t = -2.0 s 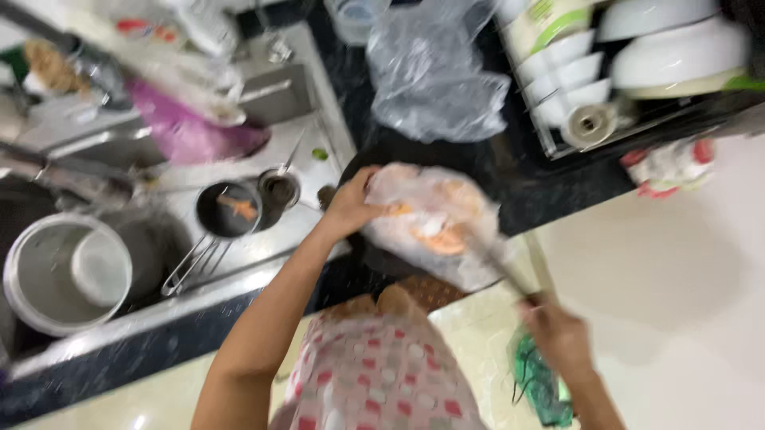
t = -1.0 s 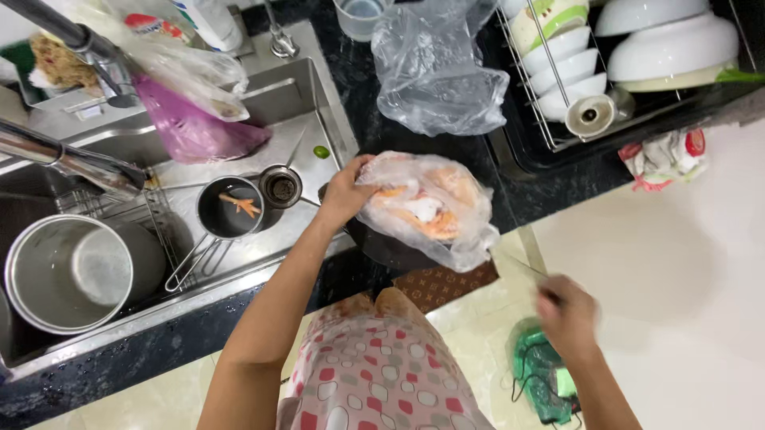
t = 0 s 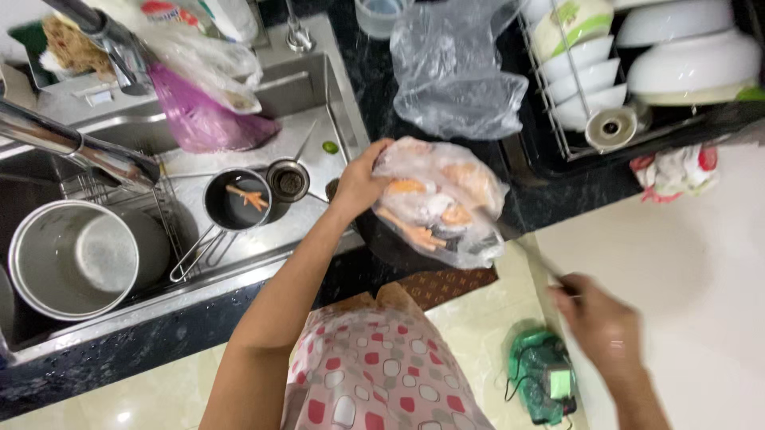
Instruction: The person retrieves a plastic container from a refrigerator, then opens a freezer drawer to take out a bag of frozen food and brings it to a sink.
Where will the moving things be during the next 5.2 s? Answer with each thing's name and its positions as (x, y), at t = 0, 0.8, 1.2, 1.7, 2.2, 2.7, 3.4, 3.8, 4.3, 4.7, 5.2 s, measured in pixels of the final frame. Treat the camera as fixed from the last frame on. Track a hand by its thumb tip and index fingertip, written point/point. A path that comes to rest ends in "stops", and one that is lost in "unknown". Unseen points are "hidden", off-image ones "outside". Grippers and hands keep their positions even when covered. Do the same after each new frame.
large knife with wooden handle: (532, 253) (502, 249) (520, 252) (491, 283) (487, 279) (493, 278) (359, 294) (251, 241) (259, 218) stops
raw chicken foot: (412, 232) (388, 227) (383, 232) (408, 252) (321, 210) (211, 223) (242, 197) stops
chrome faucet handle: (129, 68) (129, 68) (129, 68) (129, 68) (129, 68) (129, 68) (129, 68) (130, 73) (132, 80) (137, 79) (142, 79)
left hand: (388, 182)/(387, 147) (433, 246)/(428, 239) (429, 253)/(431, 245) (413, 250)/(413, 233) (301, 209)/(311, 208) (198, 230)/(196, 233) (67, 158)/(57, 140) (90, 117)/(79, 92) (70, 72)/(62, 46) (169, 180)/(182, 166) (223, 192)/(231, 185)
right hand: (546, 298)/(560, 291) (506, 300)/(515, 299) (507, 303)/(507, 292) (490, 308)/(478, 309) (488, 308)/(477, 308) (490, 310)/(483, 311) (382, 338)/(393, 294) (260, 258)/(271, 227) (233, 198)/(230, 199) (215, 211)/(210, 209) (227, 183)/(218, 191)

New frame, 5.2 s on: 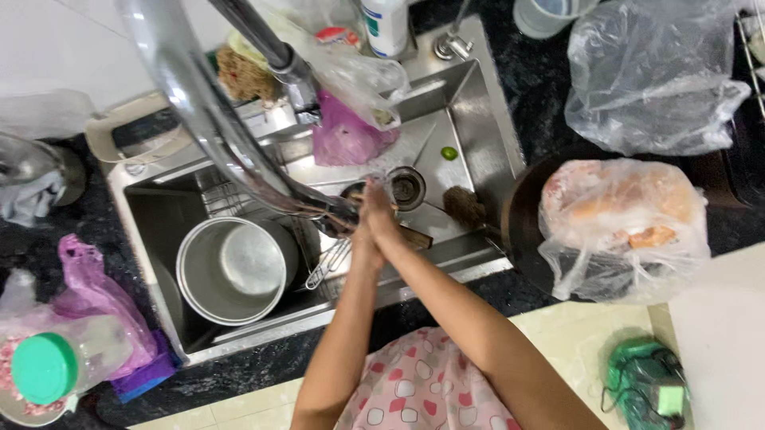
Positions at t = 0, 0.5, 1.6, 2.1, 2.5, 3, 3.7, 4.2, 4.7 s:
clear plastic bag of raw chicken: (624, 227) (624, 227) (624, 227) (624, 227) (624, 227) (683, 248) (698, 256) (660, 247) (637, 237)
left hand: (370, 206)/(374, 198) (353, 208)/(356, 203) (334, 134)/(325, 104) (252, 154)/(273, 142) (470, 261)/(469, 236) (625, 249)/(647, 246) (637, 293)/(658, 284) (713, 263)/(727, 225) (696, 224)/(685, 216)
right hand: (372, 196)/(357, 202) (360, 214)/(355, 210) (387, 221)/(388, 224) (430, 293)/(418, 267) (637, 305)/(622, 282) outside outside outside outside

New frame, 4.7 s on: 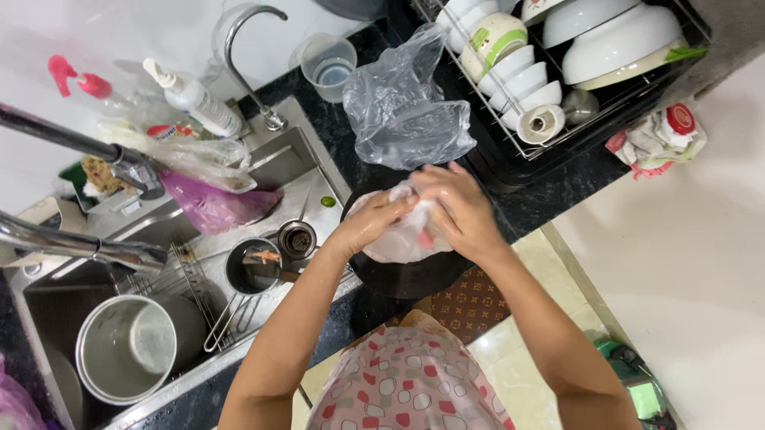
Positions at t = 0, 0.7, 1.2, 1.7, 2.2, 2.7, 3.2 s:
clear plastic bag of raw chicken: (402, 225) (404, 222) (409, 231) (411, 230) (418, 230) (417, 228) (425, 231)
left hand: (410, 202)/(418, 200) (407, 225)/(406, 236) (383, 198)/(379, 207) (363, 206)/(368, 224) (399, 273)/(380, 219) (401, 252)/(387, 219) (391, 239)/(390, 224)
right hand: (430, 204)/(431, 196) (420, 238)/(406, 197) (437, 247)/(419, 248) (450, 231)/(437, 232) (414, 264)/(417, 202) (414, 246)/(412, 209) (413, 261)/(417, 221)

